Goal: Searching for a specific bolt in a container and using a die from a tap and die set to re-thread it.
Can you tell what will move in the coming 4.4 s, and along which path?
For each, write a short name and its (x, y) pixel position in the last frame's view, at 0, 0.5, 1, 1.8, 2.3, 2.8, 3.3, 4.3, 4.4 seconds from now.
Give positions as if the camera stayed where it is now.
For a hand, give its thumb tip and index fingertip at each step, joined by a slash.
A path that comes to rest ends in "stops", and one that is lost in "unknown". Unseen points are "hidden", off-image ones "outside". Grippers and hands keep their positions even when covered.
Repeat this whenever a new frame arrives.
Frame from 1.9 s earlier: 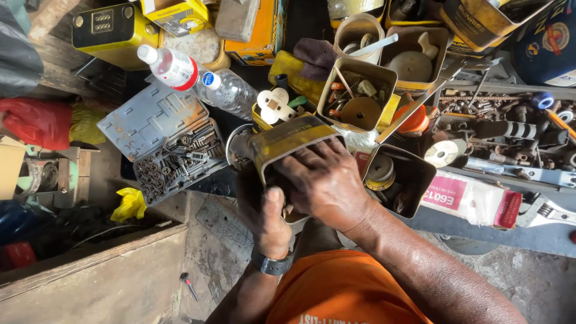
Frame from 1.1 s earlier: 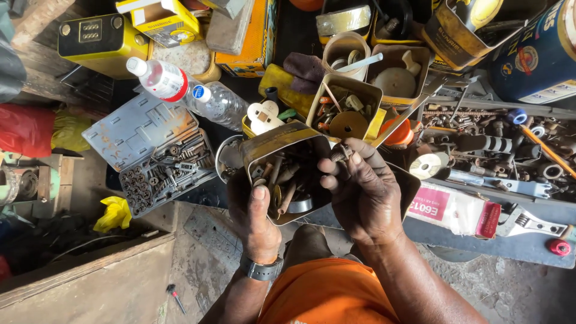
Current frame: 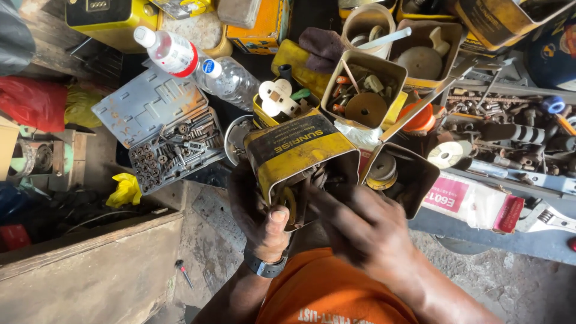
yellow Sunrise tin of bolts: (301, 167) (298, 166) (292, 168) (285, 159) (293, 161) (304, 166) (314, 200) (318, 169) (320, 161)
metal ring: (300, 200) (300, 200) (301, 200) (286, 186) (297, 193) (308, 202) (302, 225) (301, 187) (306, 185)
left hand: (280, 211)/(252, 161) (286, 193)/(261, 165) (257, 186)/(248, 165) (260, 196)/(248, 162) (273, 199)/(252, 161) (280, 185)/(259, 156) (309, 147)/(298, 162) (299, 198)/(278, 153) (303, 197)/(282, 155)
right hand: (323, 211)/(313, 190) (308, 176)/(304, 164) (351, 157)/(349, 152) (352, 200)/(355, 189) (328, 224)/(330, 219) (362, 169)/(360, 147) (328, 209)/(324, 177) (361, 211)/(381, 172) (318, 226)/(318, 198)

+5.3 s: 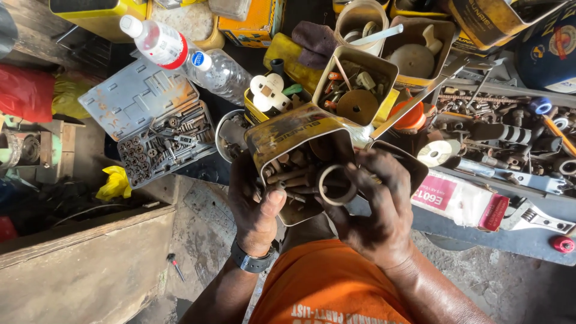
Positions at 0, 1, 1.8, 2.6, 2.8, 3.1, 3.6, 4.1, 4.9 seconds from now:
yellow Sunrise tin of bolts: (301, 162) (272, 158) (305, 195) (310, 182) (309, 189) stops
metal ring: (337, 184) hidden (320, 190) (313, 169) (315, 171) hidden hidden hidden hidden
rusty hex-head bolt: hidden (316, 157) (352, 156) (361, 166) (363, 170) (350, 181) (351, 185) (352, 197) (358, 183)
steel threading tap: hidden hidden hidden hidden hidden (295, 200) (305, 193) (315, 185) (346, 200)
left hand: (277, 190)/(258, 148) (287, 176)/(266, 156) (268, 207)/(269, 214) (290, 178)/(283, 187) (267, 205)/(264, 189) (238, 203)/(286, 149) (319, 201)/(330, 173) (317, 199)/(316, 165) (352, 219)/(351, 179)
right hand: (325, 198)/(351, 170) (328, 151)/(324, 143) (368, 157)/(365, 139) (364, 168)/(362, 146) (368, 170)/(366, 148) (357, 183)/(357, 159) (359, 197)/(366, 177) (353, 194)/(356, 174) (372, 183)/(359, 173)

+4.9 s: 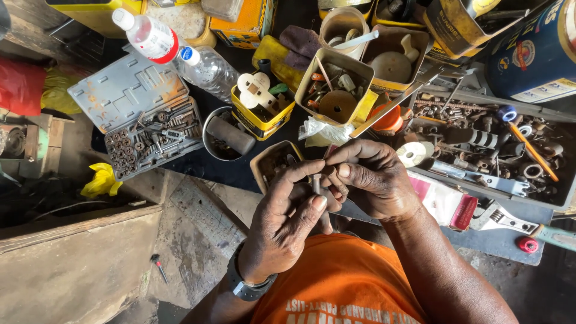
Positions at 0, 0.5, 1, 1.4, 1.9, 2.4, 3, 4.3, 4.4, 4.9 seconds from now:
rusty hex-head bolt: (329, 171) (332, 171) (339, 172) (326, 187) (322, 189) (320, 185) (318, 182) (308, 178) (307, 178) (302, 184)
steel threading tap: (317, 184) (321, 197) (293, 178) (292, 185) (293, 187) (293, 184) (294, 181) hidden hidden (300, 219)
left hand: (321, 202)/(323, 166) (310, 200)/(323, 166) (293, 188)/(281, 169) (292, 193)/(282, 172) (293, 194)/(281, 178) (294, 191)/(282, 177) (295, 187)/(283, 172) (309, 184)/(309, 171) (306, 183)/(308, 174) (298, 186)/(305, 190)
right hand: (342, 170)/(331, 161) (343, 166)/(333, 156) (355, 188)/(351, 170) (337, 204)/(339, 187) (331, 207)/(333, 190) (331, 201)/(330, 187) (331, 194)/(329, 189) (312, 191)/(315, 176) (312, 190)/(316, 177) (308, 204)/(310, 185)

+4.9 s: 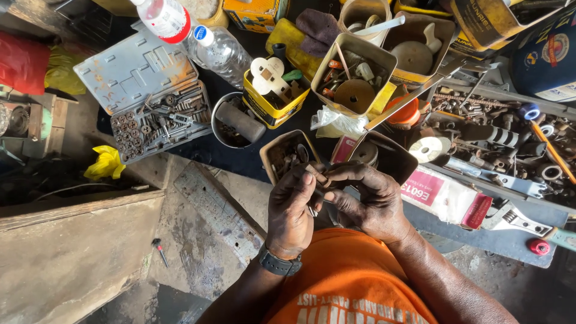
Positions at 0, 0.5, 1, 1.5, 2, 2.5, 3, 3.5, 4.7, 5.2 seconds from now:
rusty hex-head bolt: (316, 173) (325, 184) (327, 182) (323, 180) hidden hidden hidden (272, 175) hidden (171, 152)
steel threading tap: (311, 209) hidden hidden hidden hidden (268, 171) (273, 185) (267, 189) (196, 155) (191, 163)
left hand: (311, 175)/(317, 179) (328, 188)/(328, 175) (331, 187)/(328, 171) (312, 177)/(318, 173) (299, 174)/(308, 171) (224, 166)/(251, 137) (231, 184)/(269, 144) (234, 188)/(275, 146) (163, 131)/(176, 125) (154, 138)/(167, 136)
right hand: (323, 193)/(326, 173) (328, 187)/(330, 179) (331, 184)/(331, 176) (334, 186)/(328, 179) (327, 184)/(321, 177) (348, 175)/(343, 172) (320, 184)/(317, 176) (311, 180)/(306, 174) (214, 167)/(218, 164) (202, 169)/(206, 168)

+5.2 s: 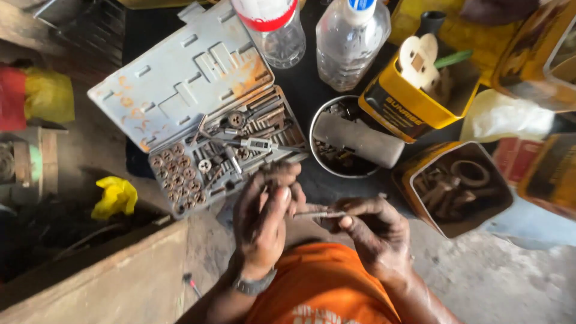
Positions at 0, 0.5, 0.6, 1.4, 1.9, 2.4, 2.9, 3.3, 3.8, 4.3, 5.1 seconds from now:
rusty hex-head bolt: (311, 208) (303, 235) (301, 239) (292, 273) (298, 281) (322, 271) (321, 263) (321, 264) (320, 260) (323, 258) (332, 259)
steel threading tap: (320, 214) (307, 241) (311, 250) (314, 272) (317, 275) (318, 279) (320, 279) (320, 280) (320, 278) (323, 278) (331, 282)
left hand: (280, 191)/(292, 182) (285, 249)/(289, 240) (288, 259)/(292, 249) (297, 283)/(301, 273) (304, 291)/(307, 280) (325, 275)/(326, 274) (323, 268)/(325, 265) (323, 269)/(325, 266) (322, 264)/(324, 261) (325, 262)/(327, 260) (335, 265)/(336, 260)
right hand: (344, 222)/(347, 219) (327, 244)/(327, 239) (331, 255)/(330, 249) (332, 270)/(329, 264) (332, 271)/(333, 267) (322, 294)/(322, 283) (326, 294)/(318, 285) (327, 294)/(318, 287) (327, 294)/(316, 286) (330, 293)/(319, 285) (337, 299)/(329, 289)

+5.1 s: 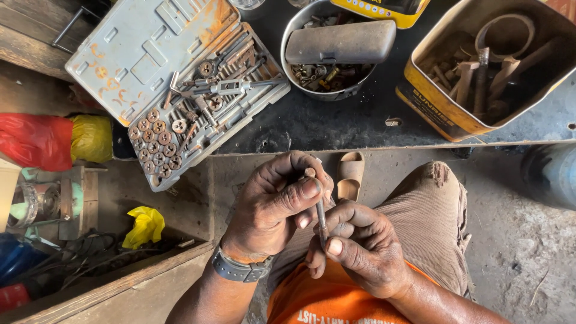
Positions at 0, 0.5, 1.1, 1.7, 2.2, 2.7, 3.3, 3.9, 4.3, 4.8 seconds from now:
rusty hex-head bolt: (312, 180) (314, 182) (316, 192) (315, 192) (313, 192) hidden hidden hidden (346, 121) (346, 121)
steel threading tap: (322, 224) (325, 225) (328, 240) (326, 239) (324, 240) (319, 205) (344, 155) hidden hidden hidden
left hand: (316, 184)/(322, 185) (322, 187)/(323, 184) (324, 201)/(329, 197) (323, 200)/(323, 197) (318, 200)/(320, 196) (307, 172)/(307, 170) (301, 121)/(292, 107) (288, 133)/(284, 122) (176, 200)/(163, 196) (160, 187)/(144, 165)
right hand: (332, 246)/(323, 238) (337, 251)/(326, 243) (338, 260)/(329, 257) (335, 262)/(328, 257) (328, 266)/(327, 256) (328, 240)/(313, 215) (331, 174)/(336, 175) (386, 139)/(379, 136) (398, 126)/(392, 128) (427, 133)/(423, 131)

